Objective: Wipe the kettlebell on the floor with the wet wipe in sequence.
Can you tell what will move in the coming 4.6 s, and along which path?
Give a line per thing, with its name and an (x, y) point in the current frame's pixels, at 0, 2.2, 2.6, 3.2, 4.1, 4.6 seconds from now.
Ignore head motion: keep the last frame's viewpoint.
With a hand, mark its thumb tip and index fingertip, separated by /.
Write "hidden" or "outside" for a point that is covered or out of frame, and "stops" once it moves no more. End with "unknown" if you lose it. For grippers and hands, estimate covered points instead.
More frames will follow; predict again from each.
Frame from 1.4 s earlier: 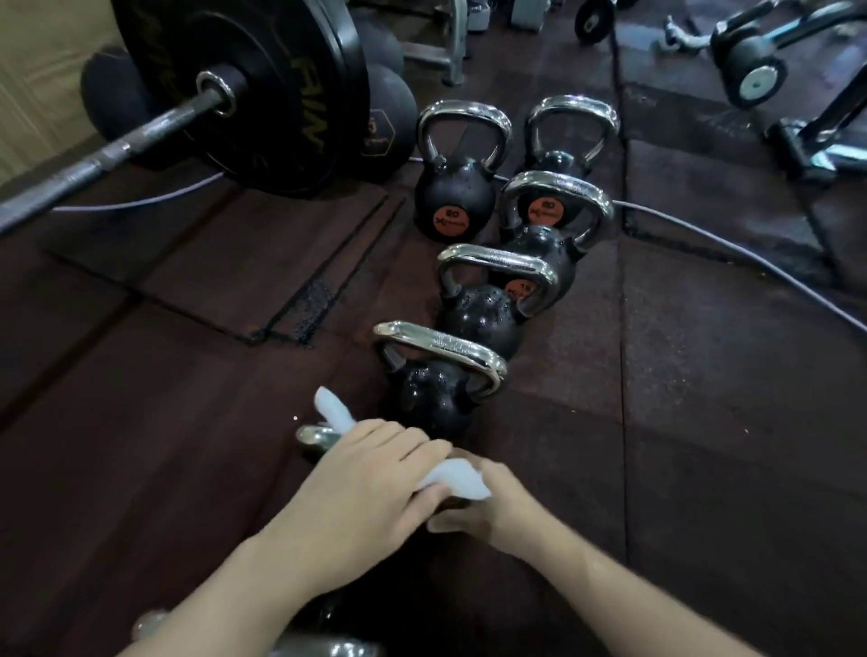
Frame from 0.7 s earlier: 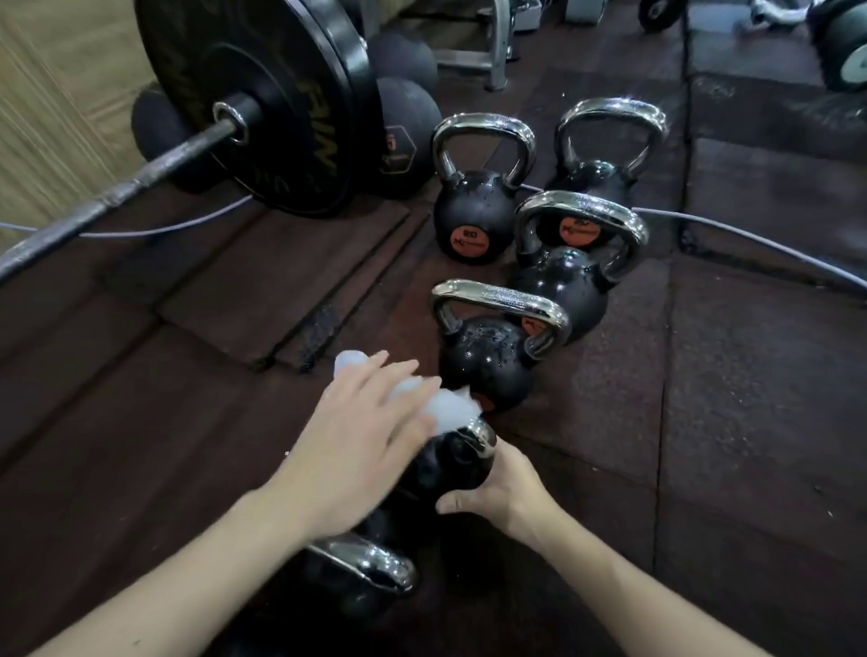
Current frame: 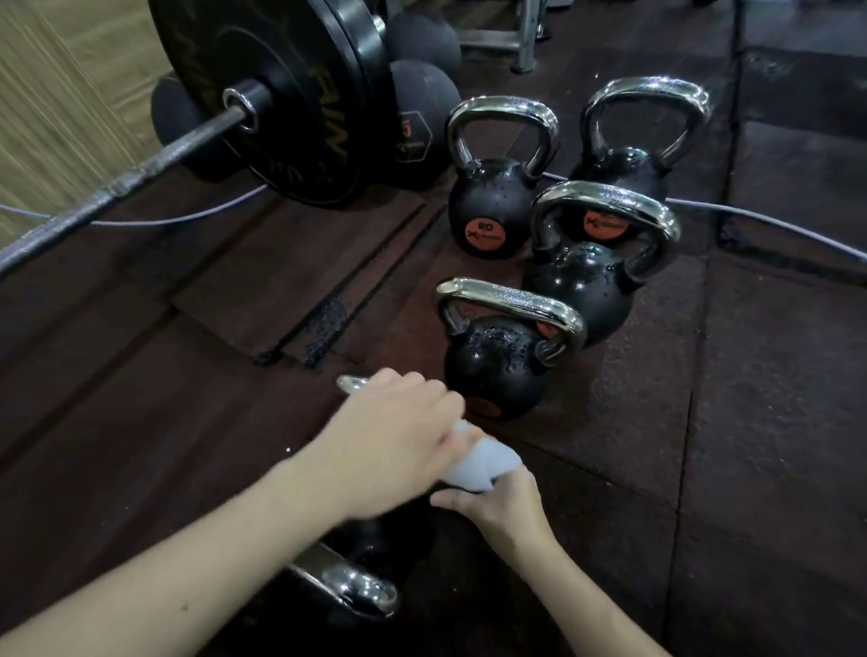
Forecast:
white wet wipe: (474, 458) (450, 437) (417, 408) (371, 368) (558, 325) (577, 333)
left hand: (466, 424)/(436, 434) (448, 432)/(451, 416) unknown
right hand: (433, 501)/(451, 455) (430, 508)/(453, 443) (429, 512)/(459, 428) (431, 513)/(458, 423) (511, 404)/(533, 349) (512, 404)/(534, 355)

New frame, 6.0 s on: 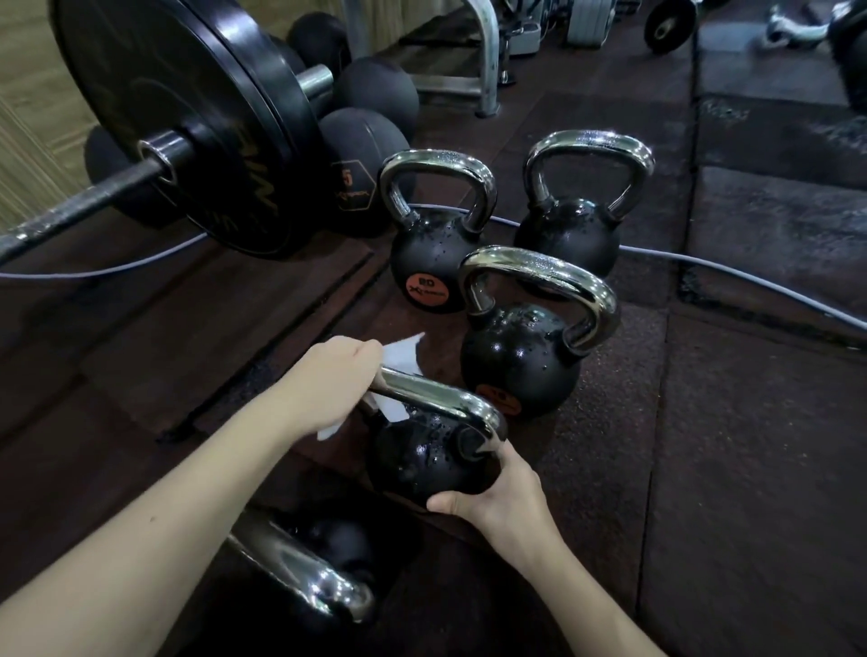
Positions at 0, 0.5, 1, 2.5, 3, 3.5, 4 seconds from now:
white wet wipe: (393, 368) (475, 395) (374, 370) (448, 404) (520, 441) (416, 389) (359, 262)
left hand: (372, 347)/(364, 381) (474, 468)/(478, 470) (362, 343)/(371, 369) (427, 365)/(415, 385) (508, 416)/(481, 416) (419, 400)/(415, 374) (333, 236)/(352, 265)
right hand: (430, 512)/(458, 433) (446, 491)/(459, 465) (430, 511)/(458, 436) (427, 517)/(462, 428) (449, 469)/(470, 430) (435, 518)/(466, 417) (568, 393)/(598, 334)

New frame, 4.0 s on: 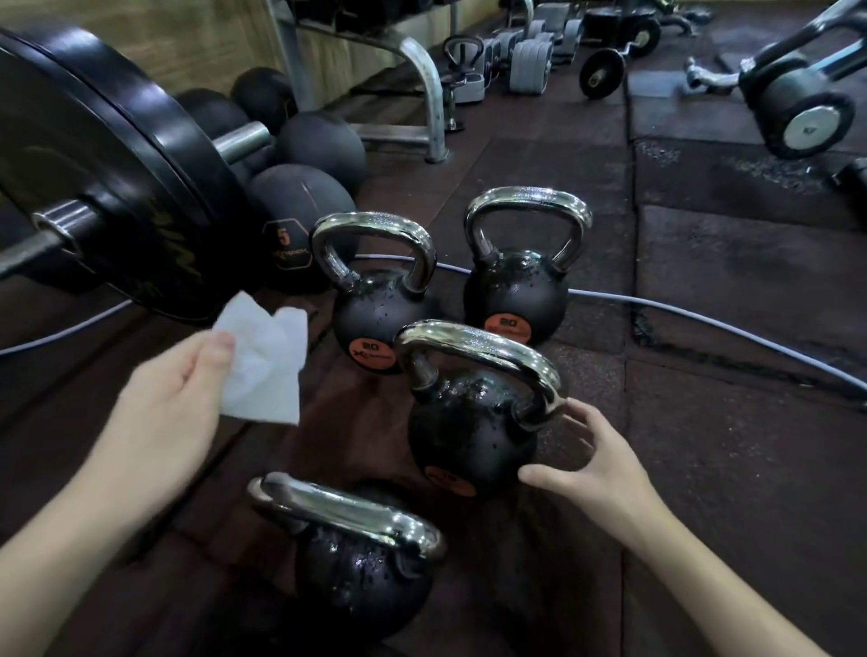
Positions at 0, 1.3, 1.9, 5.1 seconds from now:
white wet wipe: (260, 359) (476, 333) (542, 369) (541, 352)
left hand: (224, 334)/(254, 363) (453, 324)/(454, 347) (524, 360)/(488, 364) (539, 392)/(533, 389)
right hand: (518, 482)/(548, 403) (491, 477)/(510, 417) (488, 478)/(506, 422) (497, 461)/(511, 420)

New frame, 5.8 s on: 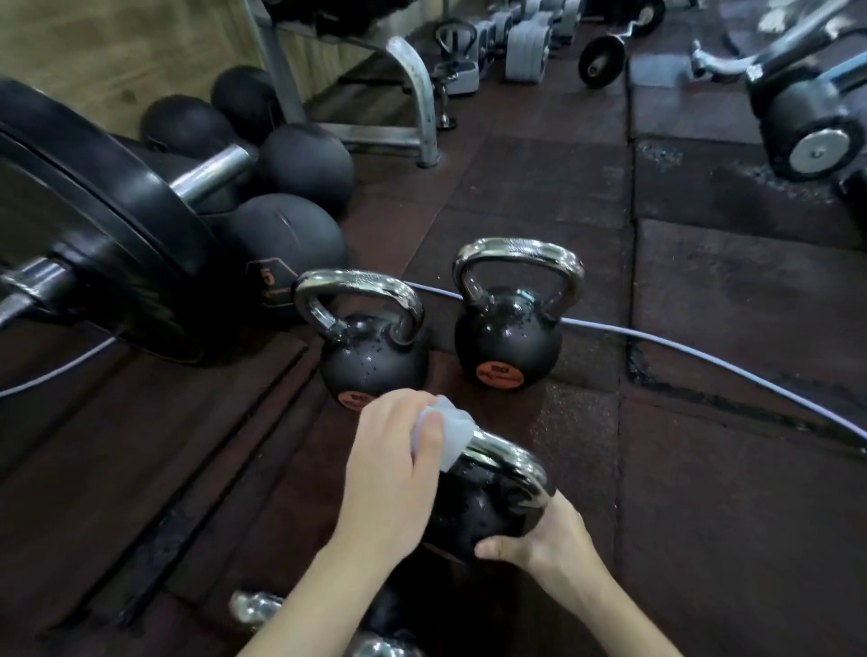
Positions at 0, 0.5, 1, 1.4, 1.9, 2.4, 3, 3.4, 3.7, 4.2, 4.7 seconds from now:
white wet wipe: (447, 431) (429, 403) (244, 286) (363, 273) (402, 295) (335, 286) (396, 281) (371, 282) (353, 283) (322, 284) (388, 264)
left hand: (426, 412)/(436, 409) (399, 396)/(420, 382) (194, 280)/(226, 268) (371, 278)/(377, 266) (382, 288)/(381, 283) (324, 294)/(311, 291) (403, 298)/(408, 306) unknown

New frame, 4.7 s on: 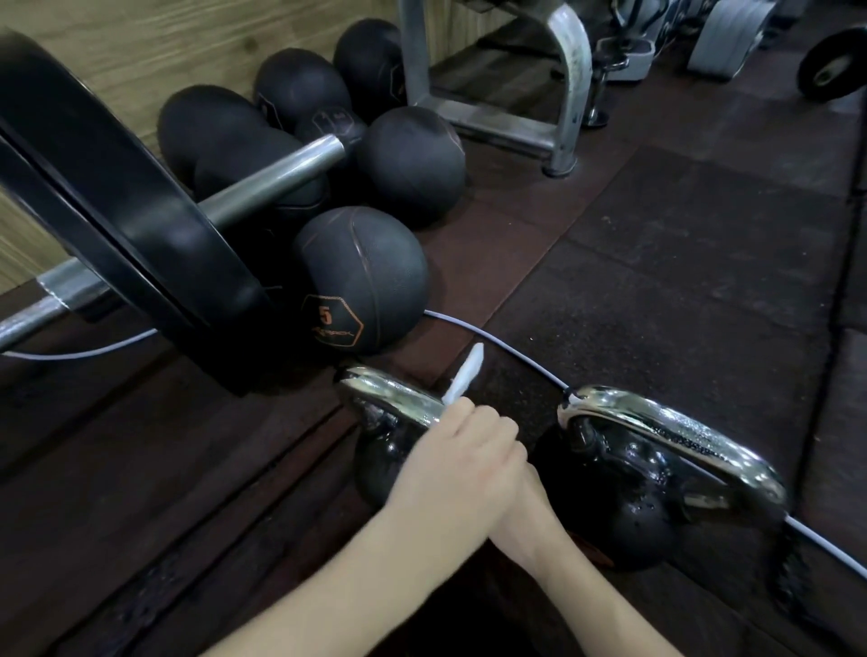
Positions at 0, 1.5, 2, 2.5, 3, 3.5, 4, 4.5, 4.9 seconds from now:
white wet wipe: (463, 377) (385, 375) (526, 407) (736, 454) (692, 418) (651, 421) (639, 414) (627, 408) (675, 417)
left hand: (488, 446)/(481, 457) (362, 353)/(390, 374) unknown
right hand: (462, 497)/(463, 461) (437, 514)/(477, 414) (692, 632)/(713, 564) (631, 555)/(672, 465) (700, 520)/(690, 502) (636, 554)/(674, 476) (654, 544)/(673, 493) (636, 554)/(675, 475) (635, 554)/(680, 481)

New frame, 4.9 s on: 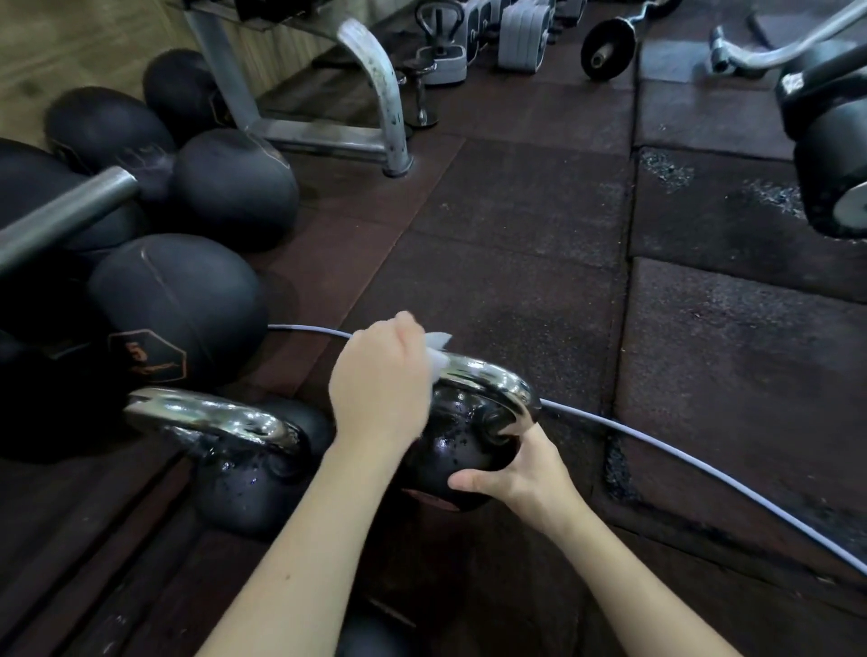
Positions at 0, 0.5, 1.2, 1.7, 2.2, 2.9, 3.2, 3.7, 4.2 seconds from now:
white wet wipe: (435, 355) (520, 391) (461, 370) (395, 363) (450, 351) (418, 348) (191, 315) hidden hidden
left hand: (402, 329)/(408, 352) (486, 352)/(471, 379) (536, 403)/(520, 425) (367, 339)/(382, 360) (548, 381)/(528, 411) (390, 343)/(391, 314) (193, 266)/(180, 275) unknown
right hand: (455, 489)/(483, 413) (458, 484)/(479, 420) (478, 431)/(476, 380) (453, 491)/(483, 421) (479, 451)/(472, 426) (473, 501)/(482, 413) (538, 388)/(513, 350) unknown

